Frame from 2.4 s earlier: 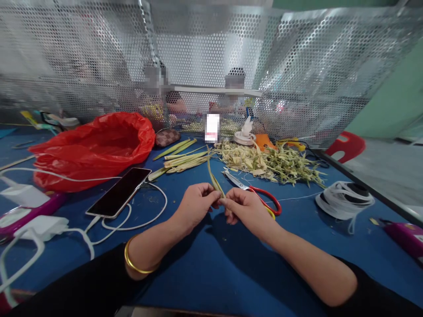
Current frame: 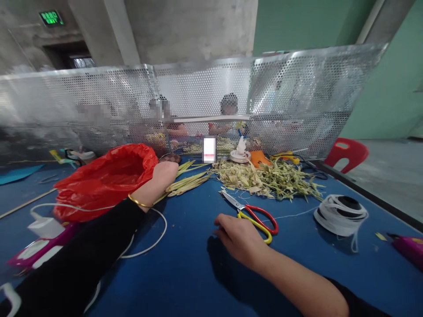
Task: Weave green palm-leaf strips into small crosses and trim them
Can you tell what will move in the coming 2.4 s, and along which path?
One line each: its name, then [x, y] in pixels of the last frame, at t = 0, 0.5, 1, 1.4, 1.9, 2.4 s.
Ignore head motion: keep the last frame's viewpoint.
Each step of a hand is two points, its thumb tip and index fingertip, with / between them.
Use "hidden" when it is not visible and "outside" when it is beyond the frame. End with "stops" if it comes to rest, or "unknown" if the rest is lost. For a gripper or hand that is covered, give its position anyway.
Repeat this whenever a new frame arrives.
wide pale green palm-leaf strip: hidden [228, 211] [229, 217] [225, 215] [230, 219] [229, 230]
left hand: [185, 167]/[183, 164] [230, 220]/[224, 220] [234, 232]/[227, 232] [230, 227]/[221, 226] [231, 235]/[224, 231] [235, 234]/[233, 231]
right hand: [220, 231]/[216, 228] [224, 209]/[223, 211] [221, 215]/[230, 217] [219, 221]/[226, 220] [225, 218]/[231, 216] [224, 212]/[234, 215]

